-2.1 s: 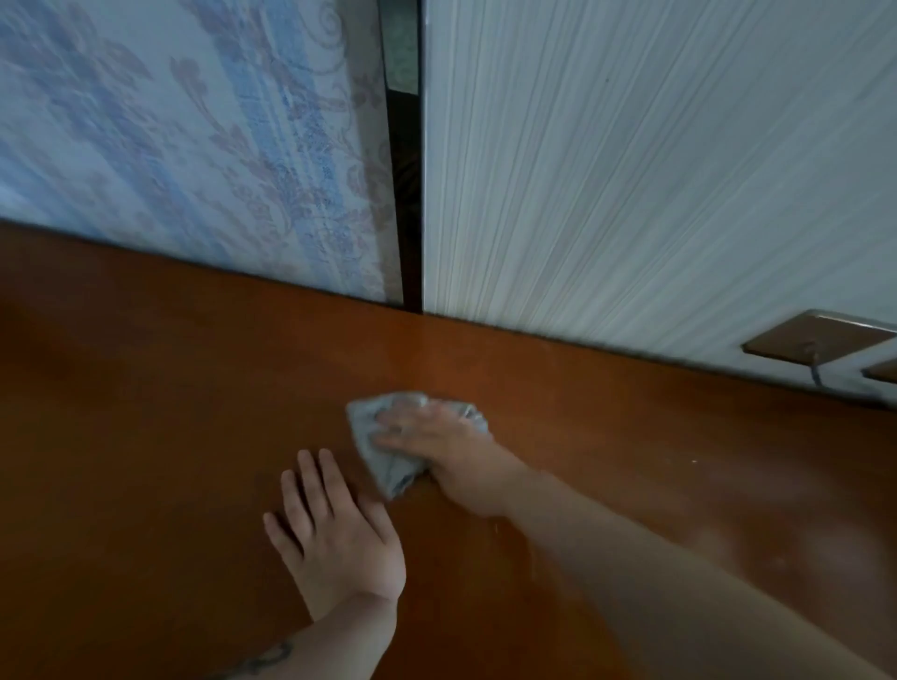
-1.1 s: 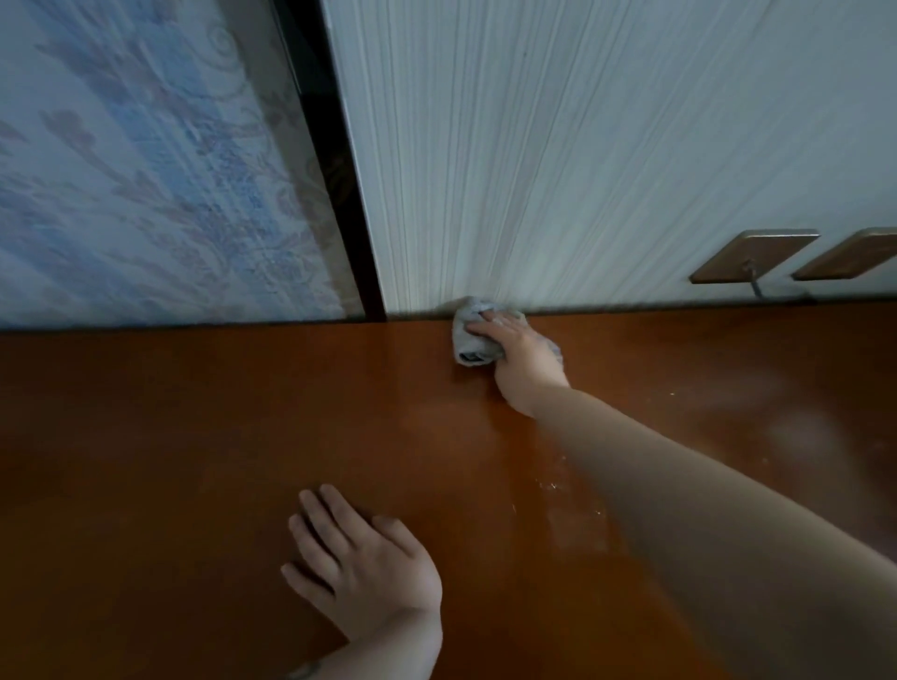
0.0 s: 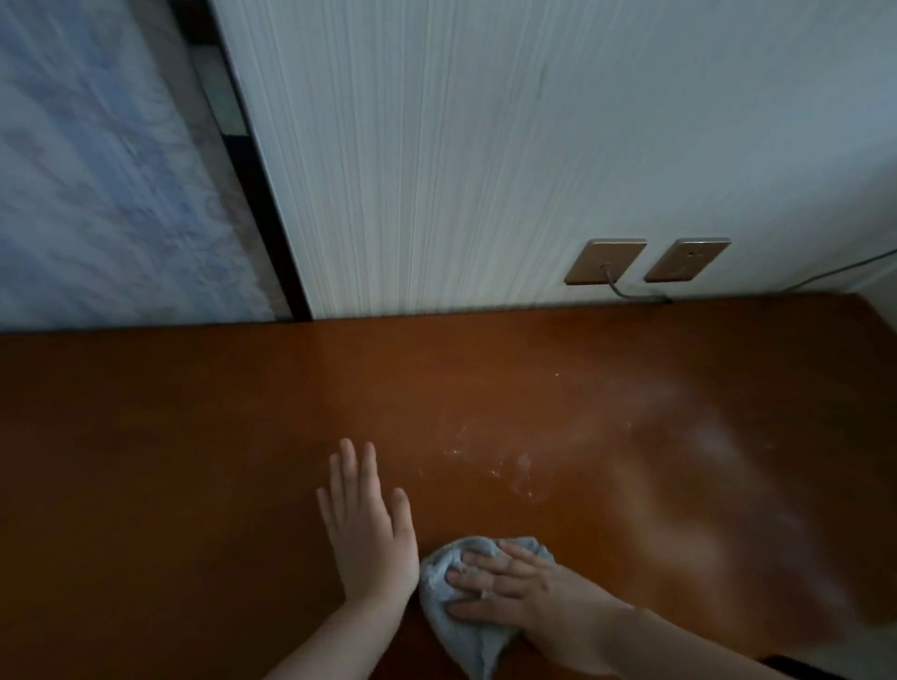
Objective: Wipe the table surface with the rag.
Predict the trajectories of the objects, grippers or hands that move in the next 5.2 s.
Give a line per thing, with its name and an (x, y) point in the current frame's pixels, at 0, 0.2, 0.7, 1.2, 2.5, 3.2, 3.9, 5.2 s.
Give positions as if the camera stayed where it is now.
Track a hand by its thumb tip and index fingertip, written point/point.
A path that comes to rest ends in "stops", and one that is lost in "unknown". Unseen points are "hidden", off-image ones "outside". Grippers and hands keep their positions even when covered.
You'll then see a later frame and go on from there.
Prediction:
gray rag: (479, 596) (474, 490) (463, 422) (455, 451) (464, 329) (445, 479) (582, 515) (738, 596)
left hand: (391, 482)/(365, 441) (399, 492)/(362, 455) (376, 468)/(337, 445) (381, 463)/(340, 449) (379, 463)/(340, 450) (384, 459)/(344, 450) (443, 522)/(427, 462) (546, 505)/(540, 469)
right hand: (508, 614)/(449, 596) (496, 503)/(443, 485) (484, 429)/(436, 420) (476, 461)/(429, 453) (475, 339)/(445, 327) (468, 510)/(417, 490) (564, 530)/(577, 487) (717, 614)/(754, 574)

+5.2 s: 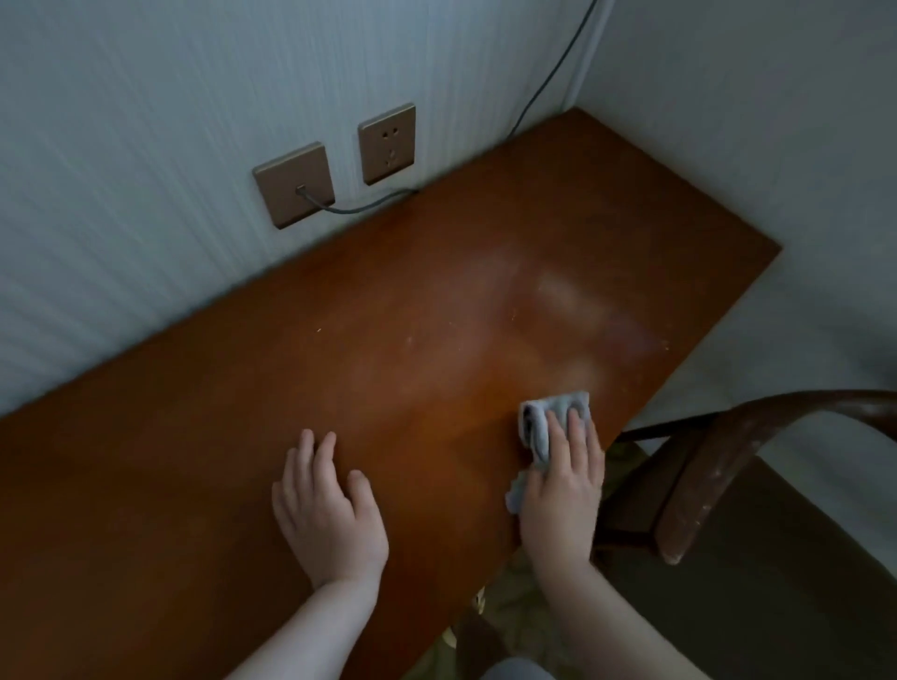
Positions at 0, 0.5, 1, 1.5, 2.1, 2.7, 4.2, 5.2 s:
gray rag: (551, 439) (560, 412) (572, 399) (429, 468) (404, 470) (290, 482) (370, 439) (315, 375)
left hand: (351, 471)/(334, 439) (361, 447)/(333, 418) (356, 446)/(333, 419) (358, 446)/(333, 420) (287, 508)/(274, 470) (110, 654)/(74, 628) (238, 419)/(223, 396) (234, 418)/(214, 394)
right hand: (542, 464)/(554, 414) (562, 450)/(551, 391) (583, 439)/(574, 381) (454, 484)/(416, 452) (430, 503)/(385, 468) (276, 536)/(255, 480) (337, 474)/(339, 431) (301, 418)/(296, 371)

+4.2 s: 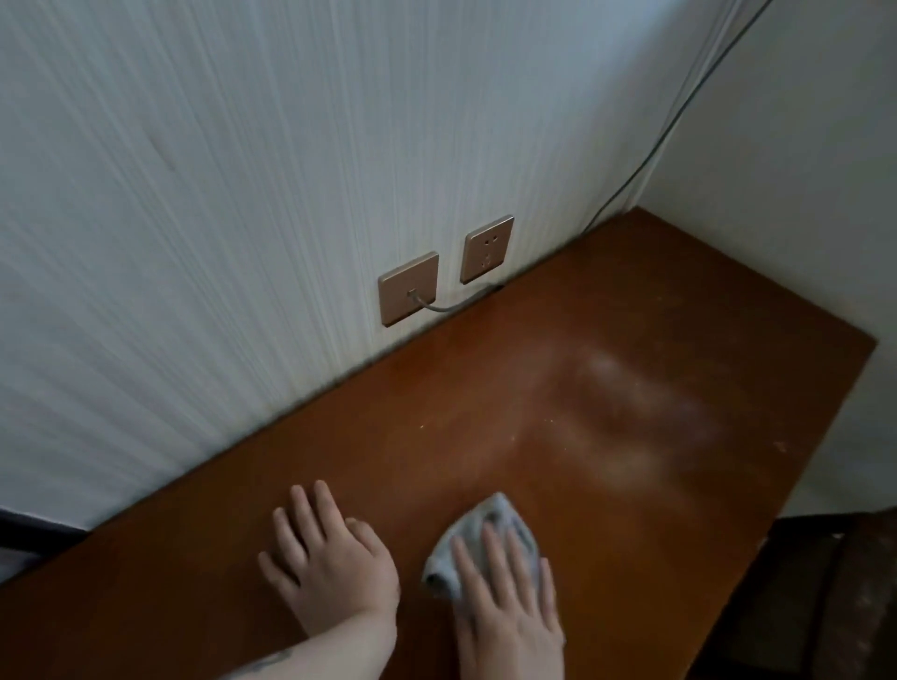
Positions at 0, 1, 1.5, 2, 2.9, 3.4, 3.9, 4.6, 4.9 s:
gray rag: (484, 552) (424, 477) hidden hidden (581, 460) (618, 443) (681, 535) (463, 497) (391, 493)
right hand: (453, 594)/(448, 541) (412, 526)/(404, 473) unknown

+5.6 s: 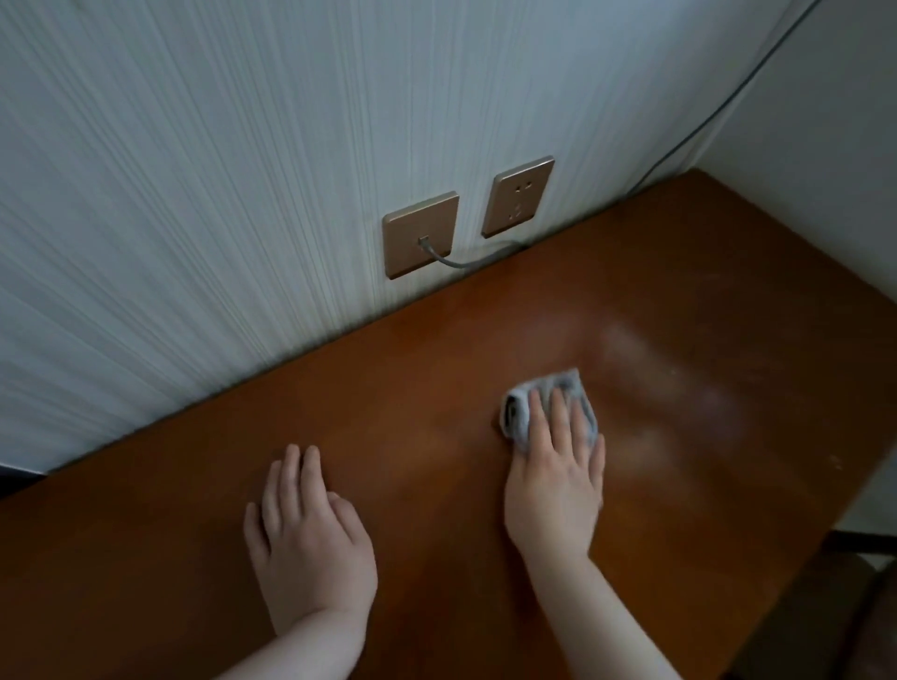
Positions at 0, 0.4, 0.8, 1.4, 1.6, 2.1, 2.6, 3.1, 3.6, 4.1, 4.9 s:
gray rag: (549, 414) (621, 484) (687, 522) (672, 553) (751, 499) (780, 478) (750, 480) (707, 463) (733, 441) (824, 413) (847, 352)
left hand: (328, 494)/(313, 451) (369, 519)/(363, 465) (599, 519)/(595, 466) (626, 537)/(596, 478) (622, 529)/(595, 475) (673, 466)/(635, 425) (658, 460)/(624, 420) (649, 475)/(618, 434) (672, 477)/(621, 443) (721, 467)/(718, 431) (792, 438)/(735, 398)
right hand: (527, 441)/(540, 388) (590, 512)/(607, 455) (663, 553)/(673, 498) (670, 596)/(649, 529) (745, 543)/(737, 483) (754, 520)/(753, 462) (730, 513)/(715, 461) (695, 500)/(668, 450) (731, 478)/(710, 429) (816, 441)/(799, 402) (853, 380)/(825, 350)

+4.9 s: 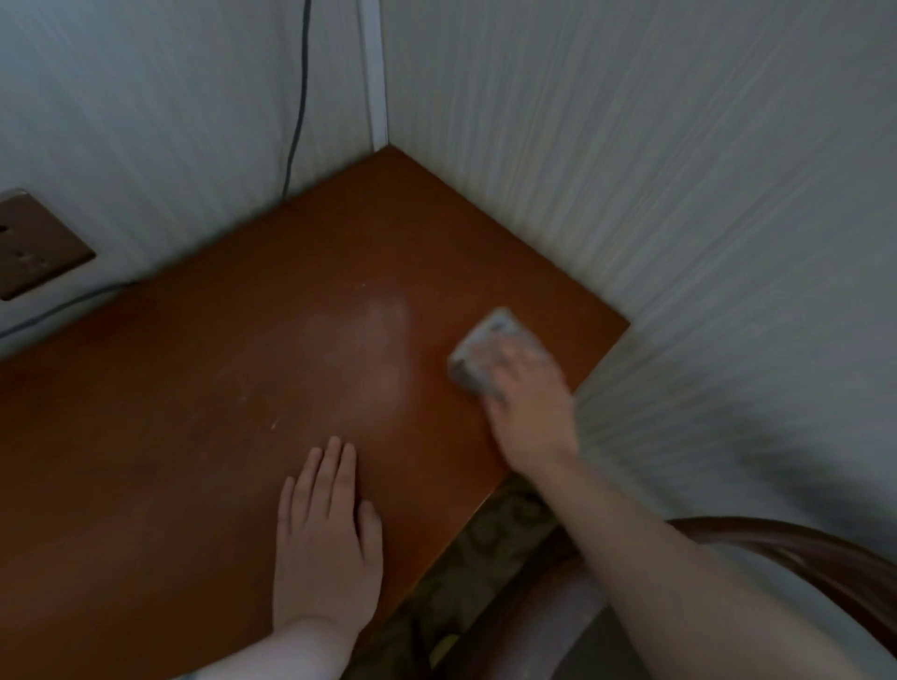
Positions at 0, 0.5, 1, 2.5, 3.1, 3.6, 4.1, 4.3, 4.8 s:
gray rag: (498, 353) (585, 321) (462, 457) (108, 540) (262, 390) (370, 436) (428, 476) (338, 478) (343, 391)
left hand: (368, 494)/(351, 441) (366, 494)/(351, 453) (315, 523)/(317, 462) outside (1, 550)/outside (42, 553)/(11, 503) (245, 459)/(236, 415) (238, 424)/(225, 386) (234, 421)/(225, 387)
right hand: (495, 388)/(486, 351) (568, 342)/(579, 314) (443, 506)/(444, 444) (89, 598)/(56, 561) (243, 424)/(245, 370) (346, 459)/(364, 405) (395, 520)/(414, 459) (328, 520)/(312, 467) (337, 428)/(323, 382)

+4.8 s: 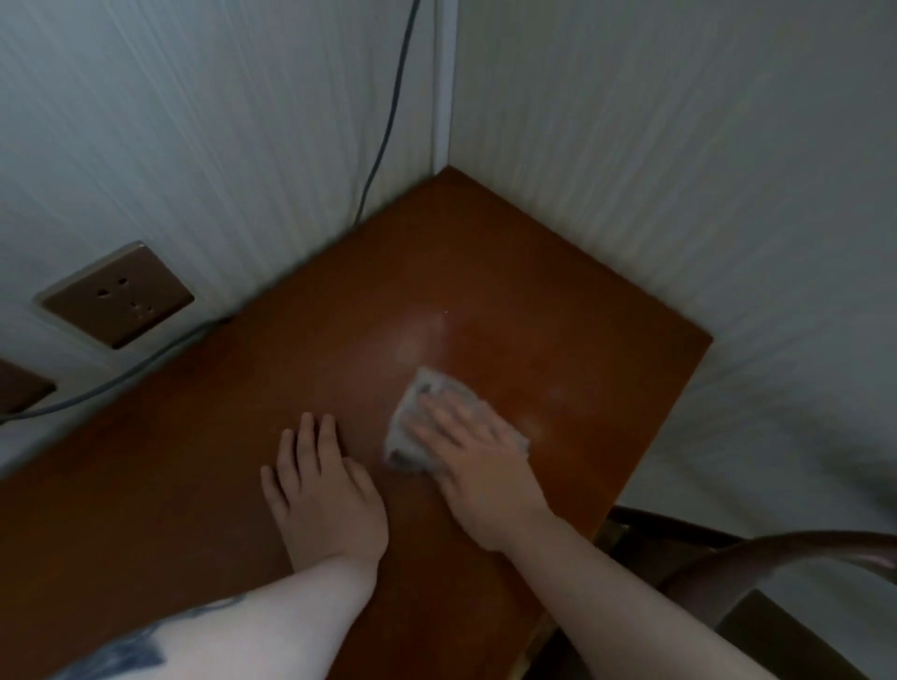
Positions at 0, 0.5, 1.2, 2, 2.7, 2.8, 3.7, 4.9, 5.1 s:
gray rag: (442, 422) (507, 369) (490, 449) (573, 415) (500, 378) (543, 375) (541, 327) (619, 311) (633, 346)
left hand: (341, 459)/(324, 423) (342, 465)/(325, 425) (342, 463)/(324, 426) (338, 463)/(322, 425) (419, 414)/(405, 393) (397, 418)/(381, 392) (408, 403)/(367, 374) (535, 374)/(506, 344) (535, 380)/(506, 356)
right hand: (441, 461)/(419, 414) (490, 402)/(487, 352) (471, 490)/(460, 430) (542, 455)/(549, 399) (500, 413)/(472, 372) (528, 405)/(523, 360) (523, 351)/(528, 311) (608, 335)/(602, 301) (607, 371)/(615, 329)

